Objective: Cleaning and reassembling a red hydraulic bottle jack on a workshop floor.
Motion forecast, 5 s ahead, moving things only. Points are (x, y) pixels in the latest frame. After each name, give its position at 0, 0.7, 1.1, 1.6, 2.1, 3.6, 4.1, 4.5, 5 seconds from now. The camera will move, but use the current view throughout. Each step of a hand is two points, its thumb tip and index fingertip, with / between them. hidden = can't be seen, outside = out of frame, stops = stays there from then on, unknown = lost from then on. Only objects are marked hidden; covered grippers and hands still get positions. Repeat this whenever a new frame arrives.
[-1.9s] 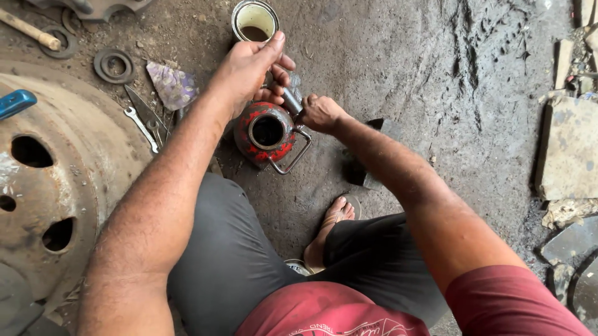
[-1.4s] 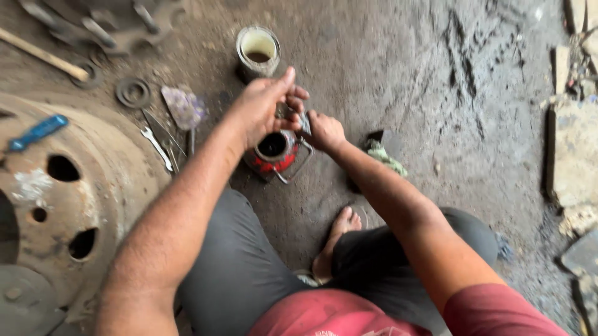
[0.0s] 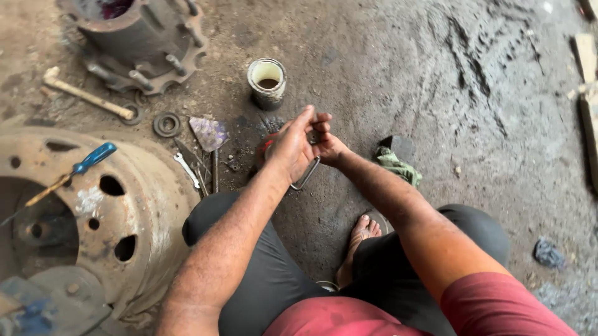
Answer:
red hydraulic bottle jack: (278, 149) (287, 164) (281, 167) (281, 153) (298, 138) (289, 146) stops
left hand: (306, 106)/(324, 116) (276, 168)/(266, 170) (275, 154)/(262, 159) (271, 158)/(263, 163) (303, 121)/(297, 135) (343, 172)/(332, 166) (294, 146)/(288, 142) (303, 175)/(293, 172) (303, 181)/(292, 180)
right hand: (312, 148)/(306, 146) (305, 119)/(301, 120) (287, 131)/(297, 126) (308, 134)/(313, 127) (330, 165)/(345, 161) (322, 157)/(320, 156) (326, 161)/(327, 158) (331, 171)/(329, 171) (319, 167)/(320, 162)

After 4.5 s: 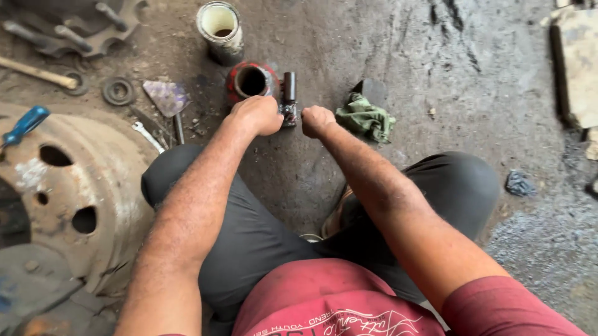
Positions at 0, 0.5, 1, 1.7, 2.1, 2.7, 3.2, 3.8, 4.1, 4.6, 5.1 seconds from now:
small round metal washer: hidden hidden hidden hidden hidden hidden hidden hidden hidden (291, 127) (264, 100)
left hand: (278, 119)/(268, 119) (279, 126)/(269, 127) (289, 124)/(278, 125) (295, 126)/(292, 123) (301, 78)/(305, 99) (300, 134)/(304, 140) (286, 120)/(292, 122) (275, 129)/(284, 132) (282, 125)/(290, 131) (277, 110)/(294, 113) (249, 68)/(272, 77)
right hand: (309, 123)/(308, 124) (297, 120)/(298, 114) (289, 111)/(296, 116) (305, 128)/(302, 106) (295, 127)/(298, 99) (302, 113)/(300, 104) (302, 115)/(304, 120) (294, 111)/(304, 122) (293, 121)/(299, 111) (292, 108)/(302, 117) (302, 103)/(300, 119)

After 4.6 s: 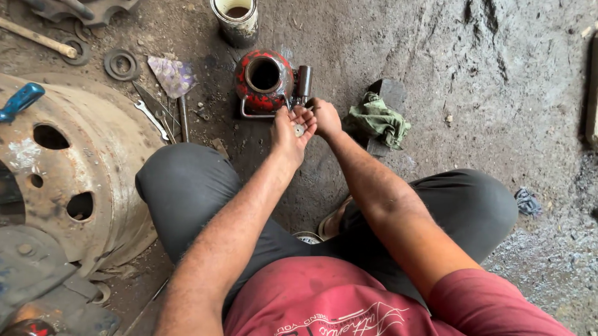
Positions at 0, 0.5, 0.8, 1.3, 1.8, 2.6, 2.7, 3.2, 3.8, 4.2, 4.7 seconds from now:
small round metal washer: (299, 130) (271, 102) (283, 97) (284, 90) (283, 86) (285, 84) (288, 82) (286, 84) (291, 76) (293, 72) (284, 72)
left hand: (285, 109)/(303, 114) (258, 65)/(282, 77) (261, 64)/(289, 75) (264, 54)/(292, 69) (262, 49)/(290, 64) (268, 48)/(294, 61) (266, 47)/(293, 60) (267, 46)/(294, 61) (271, 37)/(298, 53) (277, 31)/(304, 49) (262, 34)/(290, 48)
right hand: (301, 105)/(312, 115) (313, 101)/(309, 117) (297, 122)/(310, 99) (315, 98)/(322, 111) (308, 109)/(314, 116) (309, 103)/(314, 115) (303, 113)/(323, 109) (304, 104)/(310, 115) (301, 115)/(311, 105) (303, 97)/(316, 110) (310, 112)/(319, 115)

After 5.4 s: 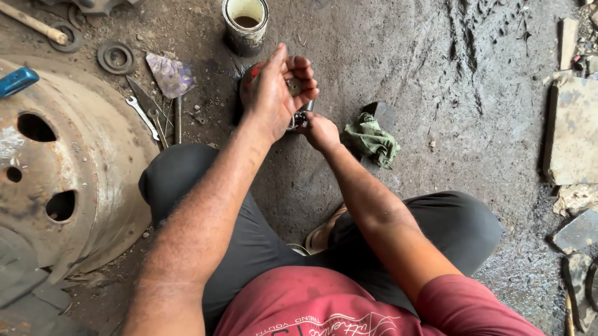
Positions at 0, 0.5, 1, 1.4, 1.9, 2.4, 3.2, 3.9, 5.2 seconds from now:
small round metal washer: (293, 87) (291, 84) (296, 85) (295, 84) (298, 92) (278, 88) hidden hidden hidden
left hand: (279, 46)/(303, 63) (279, 44)/(303, 62) (284, 47)/(306, 64) (284, 46)/(304, 62) (288, 53)/(308, 71) (269, 46)/(283, 68) (250, 35)/(261, 61) (252, 36)/(265, 60) (272, 42)/(282, 67)
right hand: (300, 126)/(310, 118) (293, 145)/(295, 135) (305, 124)/(312, 115) (309, 131)/(310, 133) (314, 125)/(313, 121) (316, 127)/(315, 129) (309, 116)/(310, 122) (315, 123)/(308, 123) (318, 125)/(316, 124)

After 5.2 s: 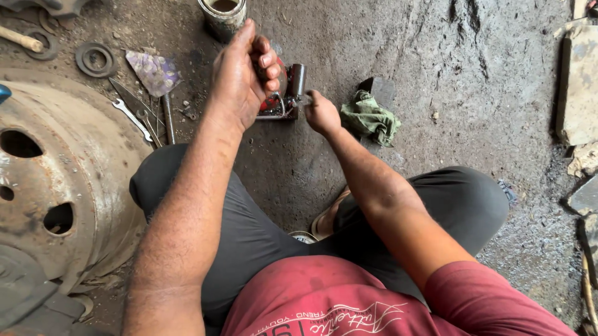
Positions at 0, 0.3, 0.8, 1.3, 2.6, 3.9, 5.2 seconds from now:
small metal spanner: (304, 101) (299, 103) (293, 107) (299, 104) hidden (300, 99) (294, 109)
left hand: (247, 21)/(261, 49) (238, 17)/(255, 46) (240, 16)/(256, 44) (245, 14)/(261, 42) (231, 13)/(250, 40) (254, 1)/(272, 29) (216, 15)/(243, 30)
right hand: (313, 106)/(311, 106) (305, 97)/(302, 97) (287, 121)/(285, 121) (300, 111)/(314, 102) (286, 111)/(305, 123) (294, 108)/(298, 117) (293, 122)/(292, 127)

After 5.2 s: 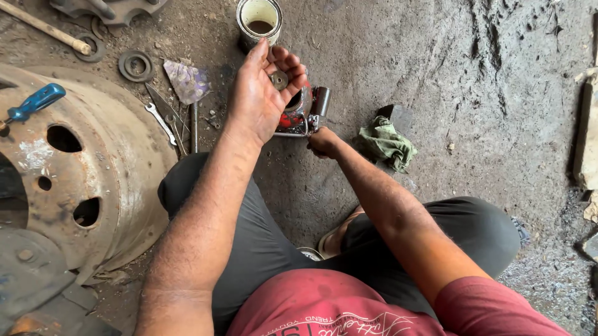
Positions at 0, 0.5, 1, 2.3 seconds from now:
small round metal washer: (278, 80) (283, 79) (270, 72) (279, 73)
left hand: (259, 40)/(282, 54) (263, 38)/(287, 56) (243, 34)/(268, 50) (258, 33)/(279, 49)
right hand: (311, 139)/(309, 144) (317, 114)/(310, 133) (320, 115)/(316, 132) (323, 109)/(311, 122)

